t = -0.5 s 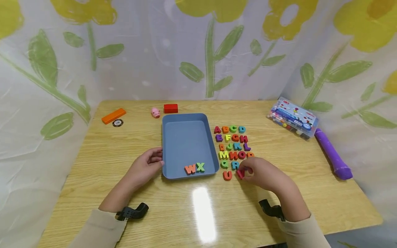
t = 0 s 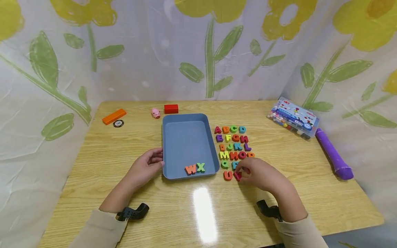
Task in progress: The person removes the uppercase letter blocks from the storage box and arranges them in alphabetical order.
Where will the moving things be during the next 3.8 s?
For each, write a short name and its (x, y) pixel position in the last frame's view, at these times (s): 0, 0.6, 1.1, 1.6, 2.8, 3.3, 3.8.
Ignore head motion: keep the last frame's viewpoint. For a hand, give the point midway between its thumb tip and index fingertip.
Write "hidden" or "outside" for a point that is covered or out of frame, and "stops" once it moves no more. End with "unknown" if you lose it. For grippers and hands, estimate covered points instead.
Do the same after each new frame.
orange letter W block: (191, 169) (191, 169) (191, 165) (245, 161) hidden hidden (250, 176)
green letter X block: (200, 167) (200, 167) (200, 167) (200, 167) (200, 167) (200, 166) (246, 156)
right hand: (232, 175) (189, 168) (190, 165) (240, 162) (201, 165) (196, 167) (239, 159)

